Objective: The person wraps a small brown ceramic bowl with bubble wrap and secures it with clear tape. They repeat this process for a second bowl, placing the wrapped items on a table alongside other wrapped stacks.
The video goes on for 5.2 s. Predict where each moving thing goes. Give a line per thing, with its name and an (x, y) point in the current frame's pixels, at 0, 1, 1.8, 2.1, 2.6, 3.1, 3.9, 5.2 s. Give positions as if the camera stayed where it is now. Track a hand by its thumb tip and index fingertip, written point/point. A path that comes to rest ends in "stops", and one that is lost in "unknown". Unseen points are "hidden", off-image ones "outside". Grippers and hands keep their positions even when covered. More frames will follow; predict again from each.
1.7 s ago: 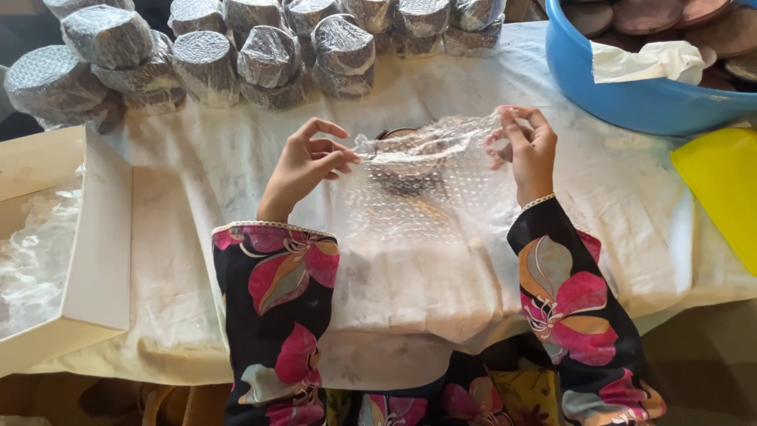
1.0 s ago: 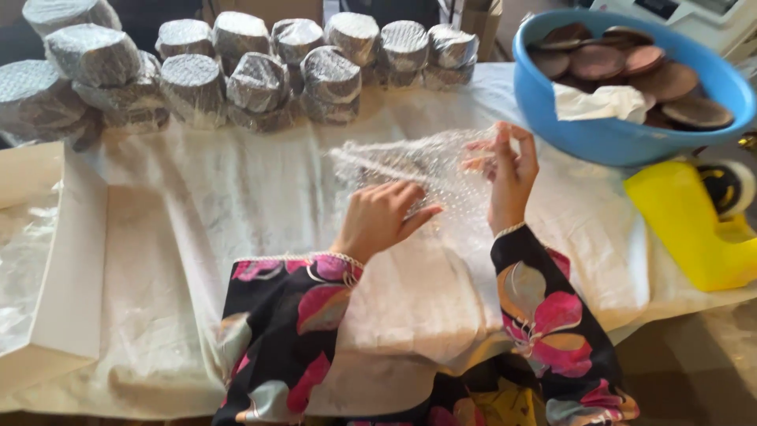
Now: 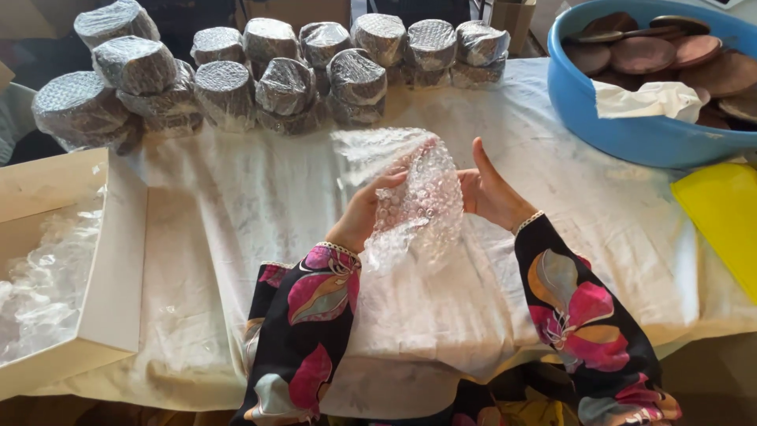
clear bubble wrap sheet: (405, 189) (408, 180) (397, 186) (383, 148) (375, 163) (360, 144) (331, 181) (375, 204)
small round brown bowl: (421, 192) (421, 192) (421, 192) (421, 192) (421, 192) (421, 192) (425, 189) (438, 183)
left hand: (397, 176)/(421, 152) (362, 160)/(373, 144) (351, 166)/(341, 137) (405, 165)/(388, 150) (433, 192)/(408, 160) (403, 176)/(384, 142) (385, 165)/(374, 152) (467, 237)/(469, 210)
right hand: (479, 142)/(431, 187) (467, 171)/(458, 144) (447, 194)/(450, 135) (433, 215)/(447, 134) (439, 203)/(434, 149) (459, 182)/(423, 168) (420, 199)/(445, 149) (436, 209)/(436, 166)

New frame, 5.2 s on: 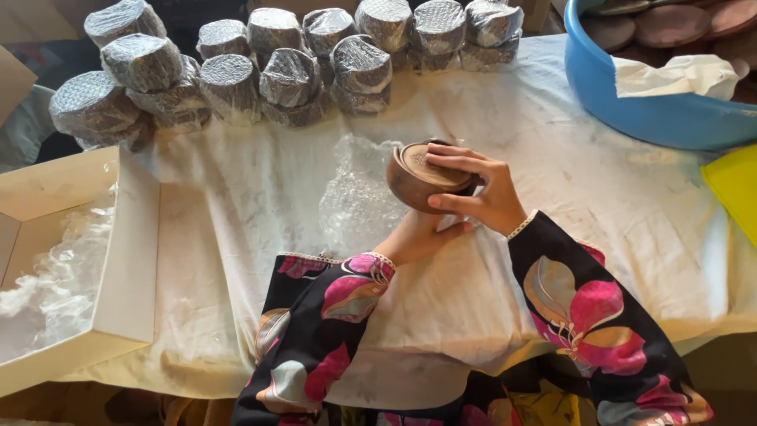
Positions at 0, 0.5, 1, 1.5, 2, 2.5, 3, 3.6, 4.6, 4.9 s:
clear bubble wrap sheet: (364, 199) (405, 195) (405, 195) (397, 192) (398, 193) (397, 195) (391, 192) (380, 187) (392, 182) (388, 186)
small round brown bowl: (428, 175) (457, 157) (436, 156) (407, 173) (400, 183) stops
left hand: (469, 227)/(471, 199) (436, 196)/(451, 157) (428, 186)/(416, 149) (400, 168)/(389, 171) (393, 176)/(358, 170) (341, 171)/(307, 156) (347, 179)/(324, 148) (434, 177)/(414, 164) (416, 165)/(395, 144) (420, 169)/(408, 150)
right hand: (434, 200)/(432, 156) (443, 183)/(448, 142) (490, 136)/(476, 125) (454, 154)/(450, 152) (448, 176)/(457, 154) (453, 178)/(460, 159) (461, 170)/(453, 149) (464, 171)/(450, 133) (430, 180)/(428, 143) (427, 173)/(426, 153)

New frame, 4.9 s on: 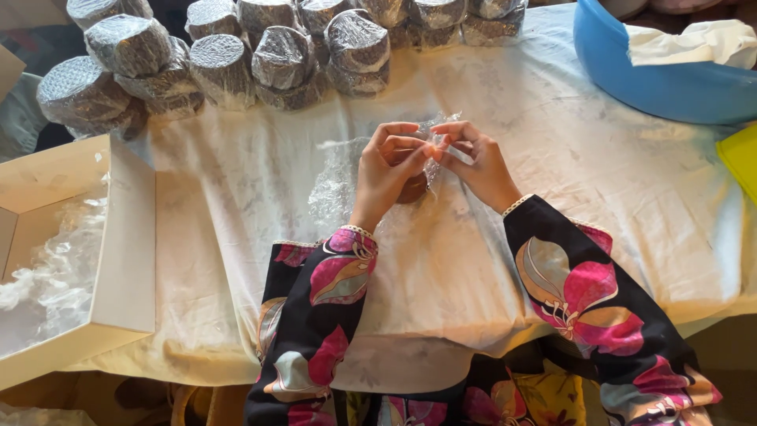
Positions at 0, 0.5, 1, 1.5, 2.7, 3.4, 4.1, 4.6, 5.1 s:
left hand: (427, 149)/(414, 129) (421, 147)/(418, 136) (427, 150)/(422, 134) (410, 146)/(391, 138) (426, 154)/(412, 125) (430, 151)/(420, 132) stops
right hand: (434, 154)/(434, 132) (437, 151)/(450, 136) (438, 152)/(452, 139) (456, 136)/(471, 129) (448, 142)/(450, 139) (594, 163)/(637, 136) outside outside outside

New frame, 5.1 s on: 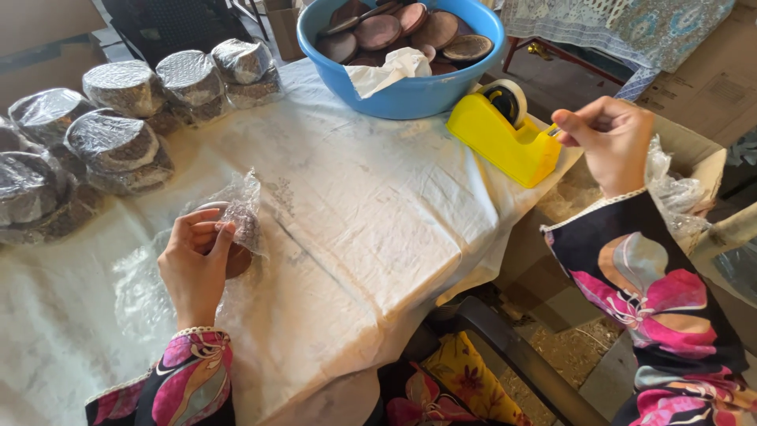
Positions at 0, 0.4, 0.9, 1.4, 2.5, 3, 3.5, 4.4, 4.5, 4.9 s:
clear bubble wrap sheet: (195, 248) (188, 257) (172, 266) (180, 249) (187, 227) (170, 253) (173, 258) (161, 265) (163, 262) (153, 263)
strip of clear tape: (549, 121) (497, 100) (513, 79) (286, 260) outside outside outside outside outside hidden
left hand: (229, 225)/(214, 213) (226, 226)/(216, 215) (217, 231)/(209, 222) (220, 214)/(212, 208) (221, 215)/(209, 198) (221, 214)/(207, 196) (236, 214)/(216, 206) (225, 221)/(207, 214) stops
right hand: (560, 113)/(569, 124) (500, 106)/(499, 96) (507, 89)/(517, 78) (305, 258)/(297, 257) outside outside outside outside outside outside

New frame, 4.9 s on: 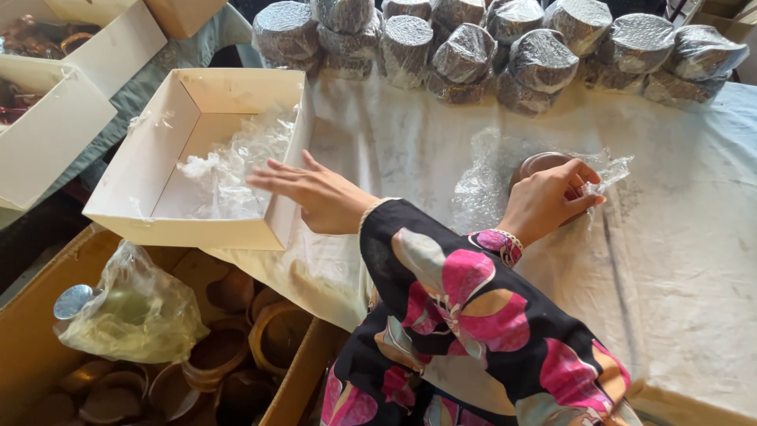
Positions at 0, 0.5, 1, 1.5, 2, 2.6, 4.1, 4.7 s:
clear bubble wrap sheet: (520, 183) (501, 195) (519, 192) (516, 192) (516, 194) (518, 197) (531, 203) (537, 204)
left hand: (604, 198)/(592, 180) (582, 196)/(580, 179) (586, 201)/(581, 182) (582, 212)/(564, 186) (582, 206)/(558, 182) (577, 191)/(564, 172) (559, 156)/(573, 148) (564, 172)/(558, 165)
right hand: (309, 201)/(254, 182) (466, 149)/(463, 99) (599, 199)/(587, 182) (592, 198)/(588, 191) (597, 193)/(596, 187) (581, 207)/(588, 180) (591, 187)/(592, 181) (580, 187)/(588, 178)

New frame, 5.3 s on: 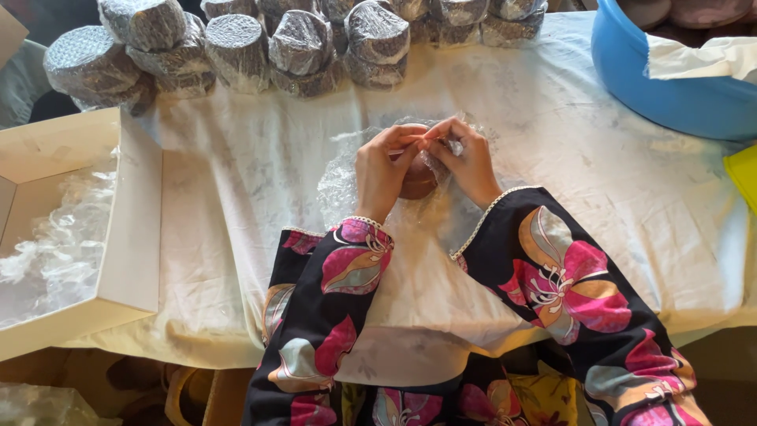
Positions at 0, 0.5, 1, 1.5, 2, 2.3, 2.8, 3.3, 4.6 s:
clear bubble wrap sheet: (396, 168) (401, 174) (401, 177) (372, 181) (384, 175) (383, 168) (392, 169) (401, 172) (384, 173)
left hand: (421, 142)/(422, 126) (391, 124)/(392, 120) (398, 125)/(383, 129) (186, 64)/(192, 34) (11, 195)/outside (211, 159)/(207, 168) (414, 141)/(397, 122) (421, 151)/(404, 130) (367, 142)/(346, 111)
right hand: (427, 141)/(432, 137) (425, 146)/(423, 137) (423, 149)/(421, 142) (416, 151)/(415, 144) (421, 139)/(421, 134) (429, 138)/(427, 129) (437, 142)/(442, 135) (425, 151)/(436, 148) (425, 162)/(419, 154)

